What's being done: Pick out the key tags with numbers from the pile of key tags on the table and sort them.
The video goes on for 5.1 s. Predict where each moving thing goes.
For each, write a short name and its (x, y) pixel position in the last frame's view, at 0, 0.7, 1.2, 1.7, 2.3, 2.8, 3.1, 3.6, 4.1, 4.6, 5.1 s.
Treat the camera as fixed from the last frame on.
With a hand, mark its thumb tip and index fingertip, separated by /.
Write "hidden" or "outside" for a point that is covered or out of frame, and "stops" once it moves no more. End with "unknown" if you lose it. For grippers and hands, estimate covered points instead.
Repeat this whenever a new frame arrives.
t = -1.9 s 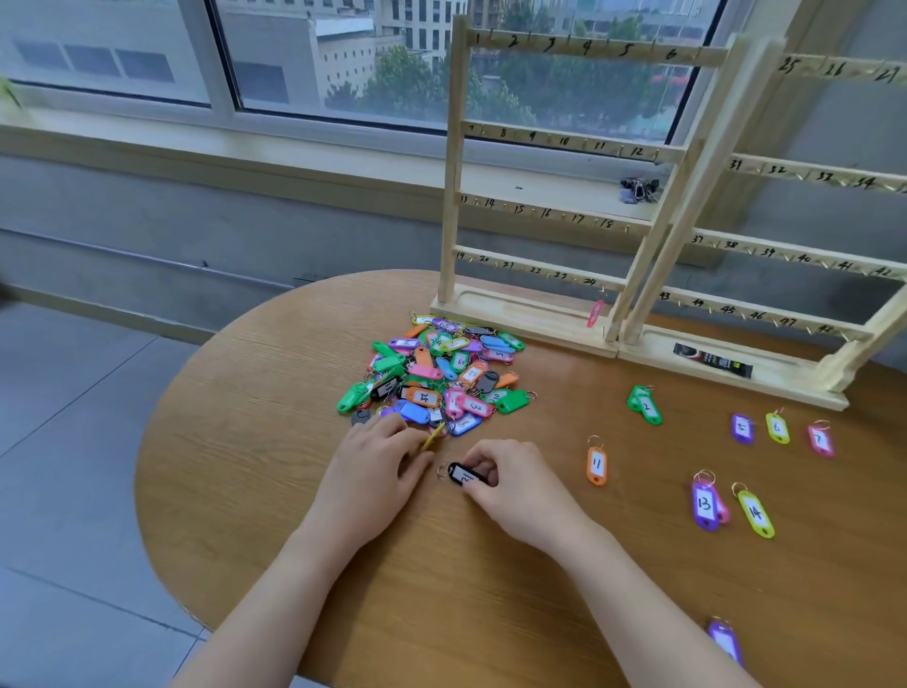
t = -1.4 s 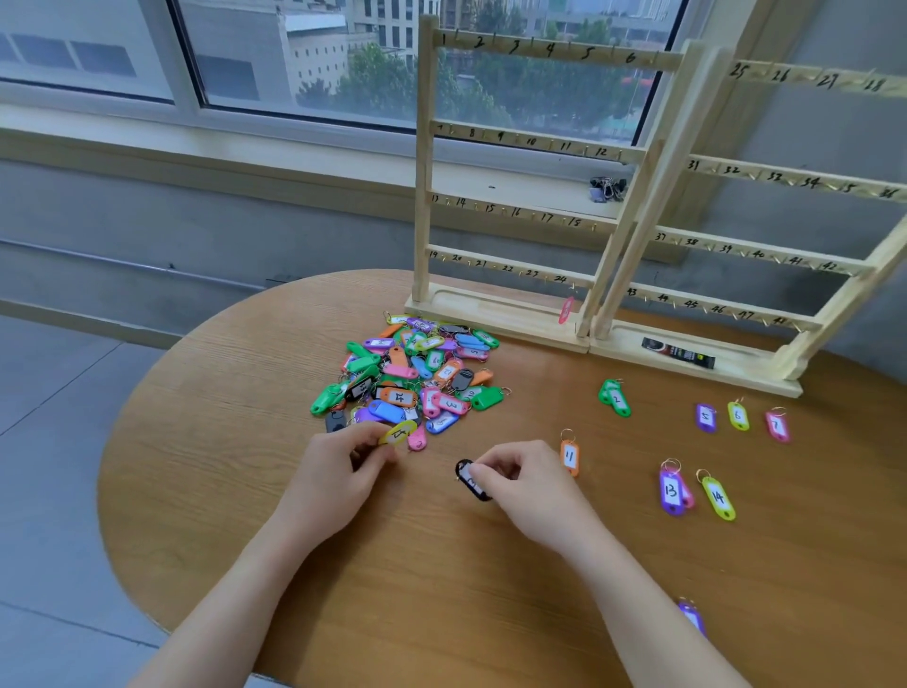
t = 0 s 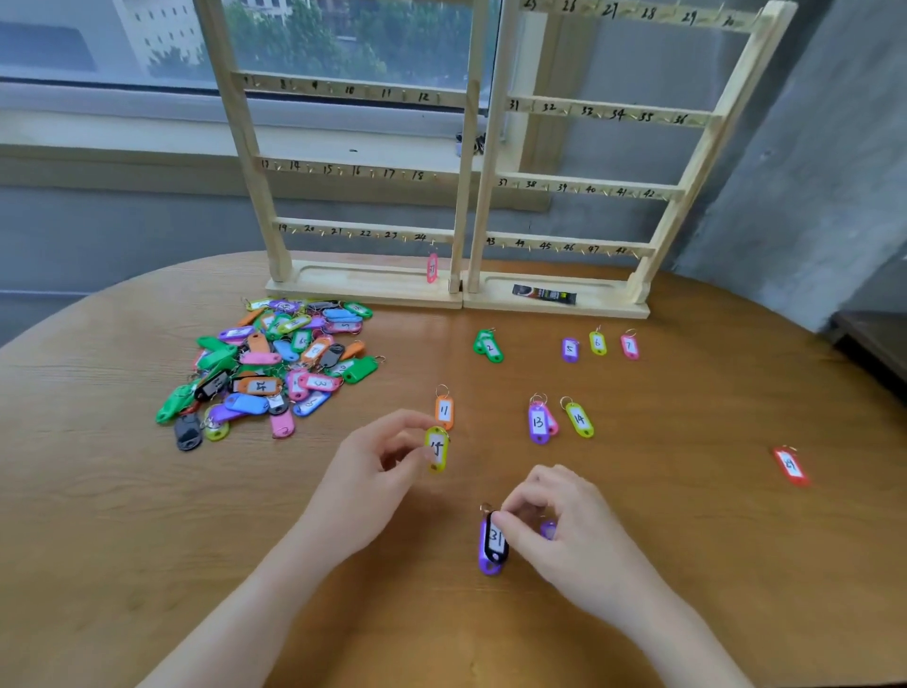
yellow key tag 15: (437, 448) (588, 416) (622, 425) stops
pink key tag 3: (322, 382) (322, 382) (322, 382) (322, 382) (322, 382) (319, 382) (323, 387) (319, 394) (378, 416) (471, 393) (533, 346)
blue key tag 7: (247, 404) (247, 404) (247, 404) (247, 404) (247, 404) (254, 404) (253, 393) (225, 396) (236, 412) (366, 375) (438, 357)
left hand: (431, 449)/(444, 435) (591, 402)/(601, 401) (624, 407)/(628, 407) (470, 384)/(481, 382) (243, 423)/(244, 407) (249, 418)/(238, 397) (238, 411)/(239, 404) (220, 407)/(219, 411) (235, 409)/(240, 405) (365, 385)/(364, 388) (427, 369)/(440, 347)
right hand: (492, 515)/(505, 537) (594, 488)/(605, 503) (667, 480)/(676, 500) (600, 451)/(603, 468) (381, 416)/(381, 421) (314, 384)/(327, 374) (319, 392)/(336, 387) (329, 394)/(331, 406) (389, 422)/(385, 427) (485, 388)/(471, 393) (544, 335)/(533, 338)

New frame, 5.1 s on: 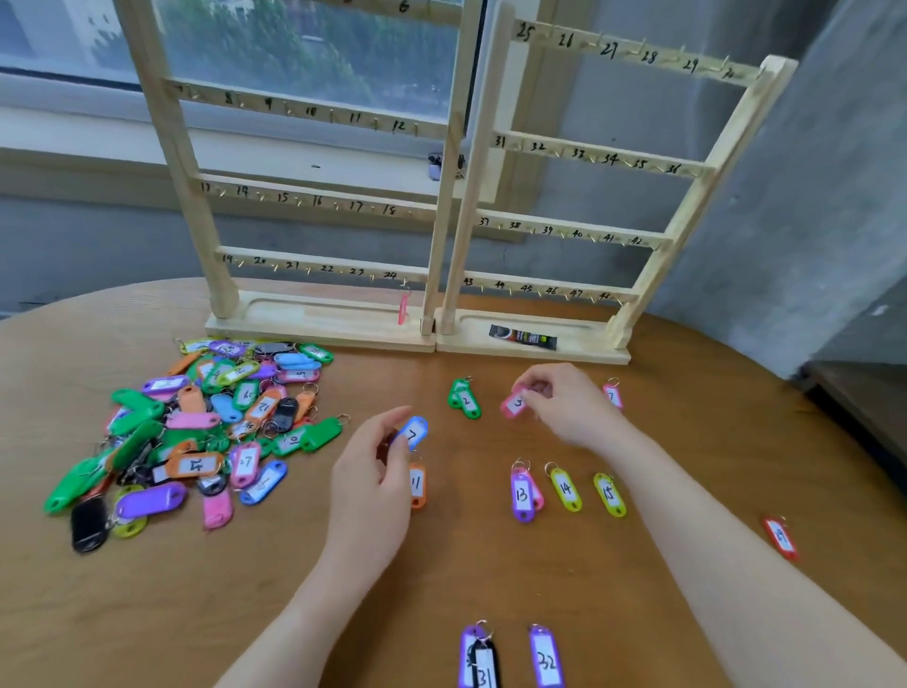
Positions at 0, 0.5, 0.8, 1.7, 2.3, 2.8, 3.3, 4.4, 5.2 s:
blue key tag 7: (411, 433) (395, 442) (403, 447) (594, 394) (617, 402) stops
green key tag 3: (322, 433) (322, 433) (322, 433) (322, 433) (322, 433) (322, 433) (322, 433) (343, 432) (505, 406)
pink key tag 27: (244, 464) (244, 464) (244, 464) (244, 464) (244, 464) (244, 464) (244, 464) (235, 473) (360, 472)
left hand: (397, 439)/(413, 412) (386, 445)/(400, 436) (398, 453)/(404, 428) (594, 393)/(606, 381) (620, 388)/(627, 371) (453, 394)/(456, 387) (205, 430)/(216, 424) (272, 444)/(258, 460) (354, 466)/(347, 470)
right hand: (526, 390)/(514, 393) (503, 387)/(498, 385) (512, 386)/(503, 379) (658, 408)/(651, 410) (669, 398)/(662, 395) (631, 392)/(621, 400) (372, 427)/(356, 421) (340, 441)/(347, 444) (520, 399)/(511, 425)

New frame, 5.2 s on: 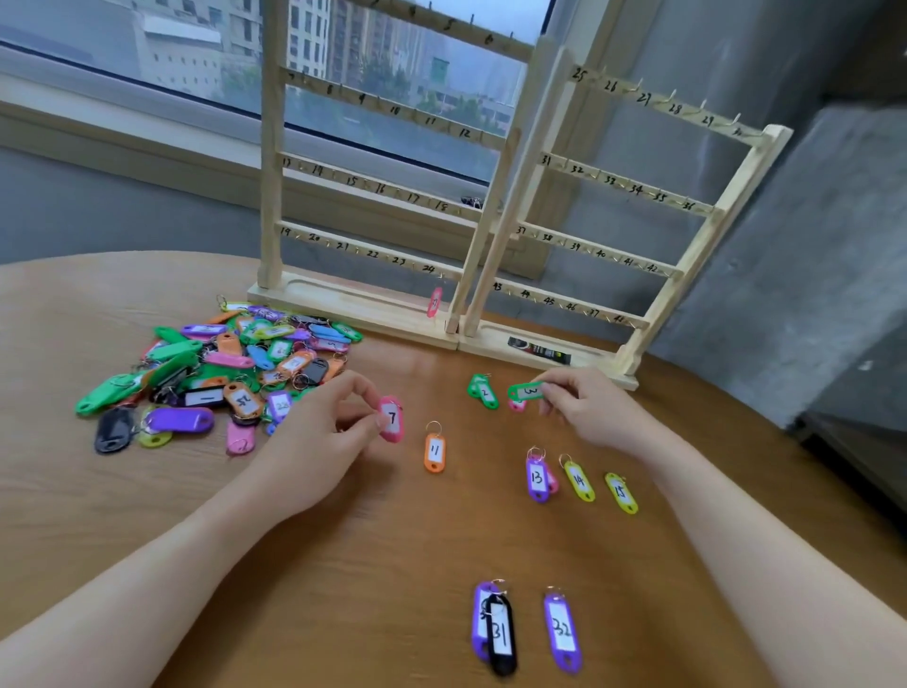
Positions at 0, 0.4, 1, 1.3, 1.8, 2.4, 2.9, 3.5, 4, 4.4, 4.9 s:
pink key tag 27: (390, 418) (407, 431) (397, 425) (403, 437) (462, 461) (644, 570) (712, 569) (742, 573) stops
left hand: (386, 411)/(379, 413) (397, 426)/(405, 423) (390, 411)/(396, 430) (393, 428)/(401, 436) (462, 454)/(467, 453) (644, 544)/(644, 553) (710, 545)/(697, 551) (743, 540)/(723, 539) (448, 420)/(451, 426) (240, 374)/(246, 378) (278, 388)/(279, 378)
right hand: (542, 386)/(533, 407) (538, 377)/(544, 389) (523, 381)/(521, 382) (526, 378)/(523, 373) (637, 461)/(628, 463) (822, 599)/(809, 581) (837, 646)/(826, 632) (833, 643)/(819, 629) (629, 472)/(619, 474) (403, 413)/(392, 420) (311, 389)/(312, 381)

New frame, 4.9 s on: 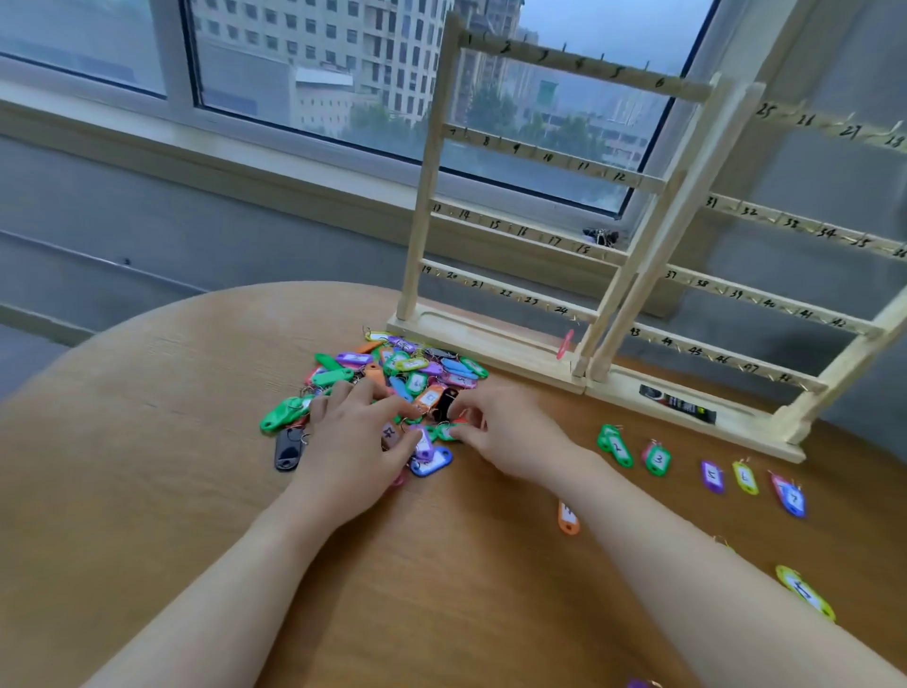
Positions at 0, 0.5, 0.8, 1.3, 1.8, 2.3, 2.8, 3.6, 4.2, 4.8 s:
green key tag 10: (445, 431) (455, 432) (467, 431) (524, 429) (610, 457) (593, 469) (503, 482) stops
purple key tag 28: (422, 444) (428, 438) (435, 431) (449, 432) (464, 468) (473, 478) (468, 475) (533, 540) outside outside
left hand: (421, 425)/(419, 413) (434, 435)/(423, 423) (425, 423)/(423, 420) (428, 427)/(445, 427) (453, 461)/(474, 464) (458, 473)/(475, 459) (454, 458)/(475, 455) (523, 530)/(554, 523) outside outside
right hand: (446, 426)/(446, 418) (451, 436)/(452, 425) (462, 435)/(472, 429) (526, 428)/(518, 427) (608, 455)/(607, 463) (594, 459)/(598, 464) (512, 456)/(511, 474) (736, 576)/(731, 581) outside outside

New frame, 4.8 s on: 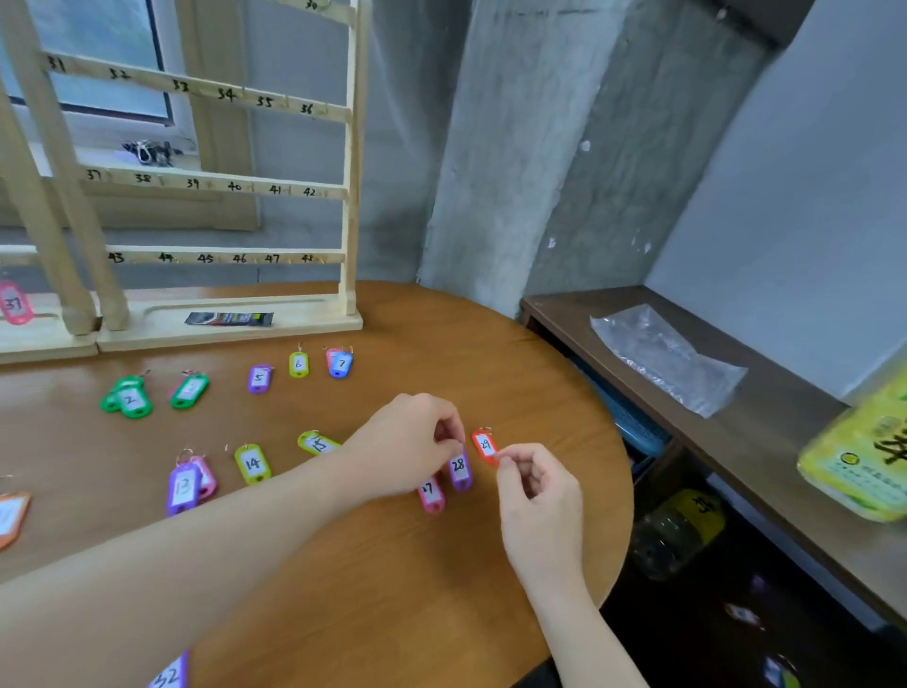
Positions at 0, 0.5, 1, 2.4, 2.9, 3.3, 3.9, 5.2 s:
pink key tag 25: hidden hidden hidden outside outside outside outside (261, 484)
blue key tag with white label: outside outside outside outside outside outside outside (445, 354)
left hand: (455, 442)/(460, 448) (418, 420)/(417, 424) outside outside outside outside outside (245, 470)/(244, 465)
right hand: (505, 459)/(492, 464) (500, 458)/(486, 460) (142, 404)/(118, 427) outside outside outside outside (442, 340)/(451, 358)

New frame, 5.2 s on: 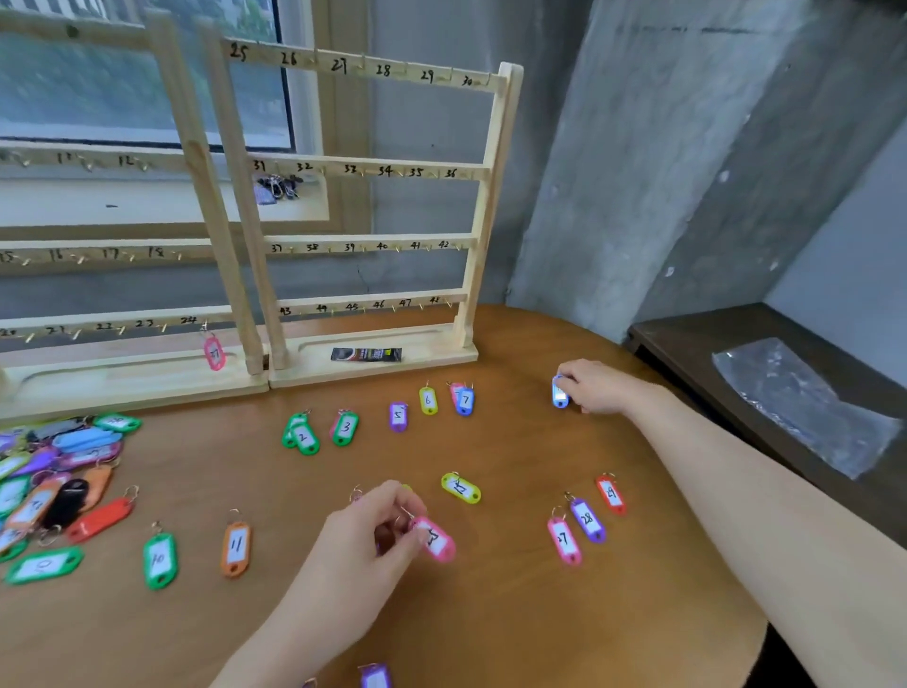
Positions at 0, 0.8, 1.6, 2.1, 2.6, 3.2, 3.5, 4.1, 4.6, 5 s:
pink key tag 25: (432, 539) (513, 555) (507, 570) stops
green key tag 10: (44, 566) (44, 566) (44, 566) (44, 566) (44, 566) (44, 566) (47, 562) (47, 564) (186, 510) (162, 532)
left hand: (422, 529)/(425, 527) (506, 534)/(514, 533) (500, 547)/(512, 550) (464, 531)/(482, 519) (64, 629)/(84, 609) outside outside outside outside outside
right hand: (558, 378)/(568, 397) (600, 401)/(602, 416) (648, 545)/(634, 564) (616, 539)/(603, 563) (353, 514)/(348, 539) (76, 556)/(87, 567) (4, 571)/(51, 543) (19, 565)/(59, 582) (174, 507)/(187, 548) (147, 515)/(182, 550)

